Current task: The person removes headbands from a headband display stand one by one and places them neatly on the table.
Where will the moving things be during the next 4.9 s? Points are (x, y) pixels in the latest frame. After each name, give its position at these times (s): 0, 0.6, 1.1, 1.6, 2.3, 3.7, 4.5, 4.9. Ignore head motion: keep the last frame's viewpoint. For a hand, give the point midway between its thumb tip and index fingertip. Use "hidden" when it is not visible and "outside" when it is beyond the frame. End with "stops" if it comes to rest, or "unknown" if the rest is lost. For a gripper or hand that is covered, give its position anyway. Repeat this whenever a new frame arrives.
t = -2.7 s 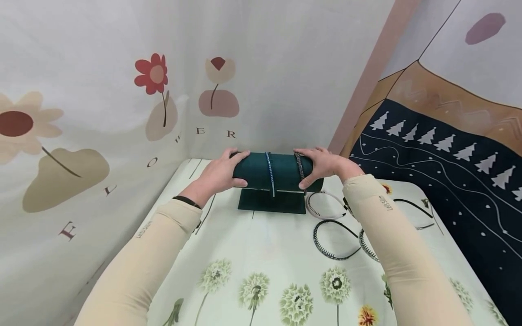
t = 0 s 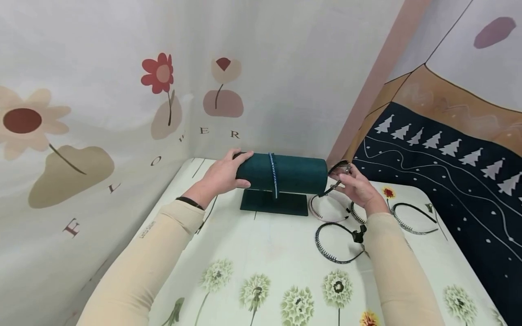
dark toothed headband: (337, 176) (367, 171) (398, 178) (421, 187) (422, 190) (430, 254) stops
right hand: (333, 167) (372, 161) (402, 166) (422, 173) (414, 183) (421, 255) (421, 252) (428, 249)

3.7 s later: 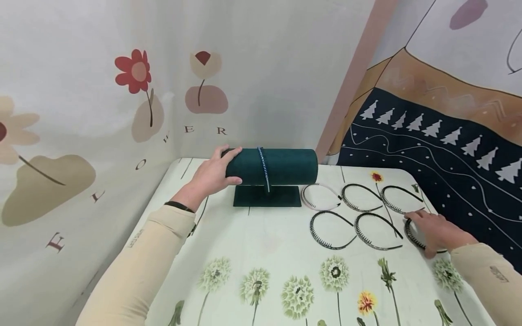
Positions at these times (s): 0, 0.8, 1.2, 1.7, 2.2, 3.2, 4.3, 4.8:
right hand: (411, 236) (410, 233) (417, 230) (427, 232) (410, 200) (255, 143) (260, 151) (262, 162)

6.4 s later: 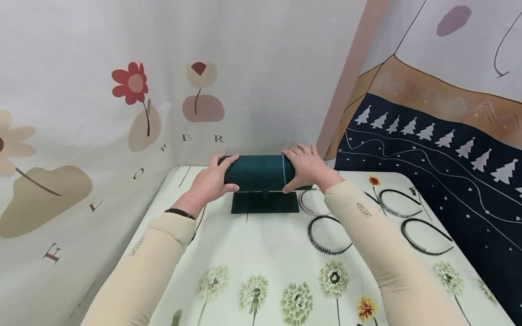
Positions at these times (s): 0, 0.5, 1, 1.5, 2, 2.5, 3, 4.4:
blue beaded headband: (284, 171) (295, 172) (305, 170) (314, 170) (316, 169) (318, 169) (327, 184) (275, 235)
right hand: (276, 170) (286, 170) (295, 169) (305, 169) (308, 163) (315, 159) (318, 176) (258, 233)

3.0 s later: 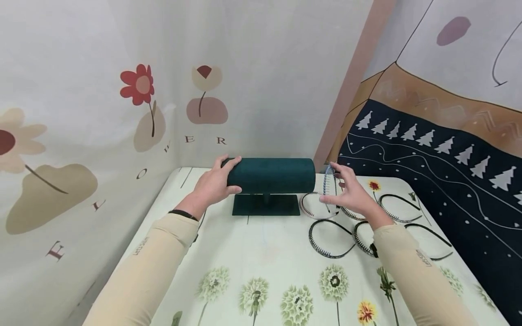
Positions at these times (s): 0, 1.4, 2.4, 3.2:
blue beaded headband: (329, 187) (277, 236) (279, 236) hidden
right hand: (319, 179) (260, 234) (260, 234) unknown

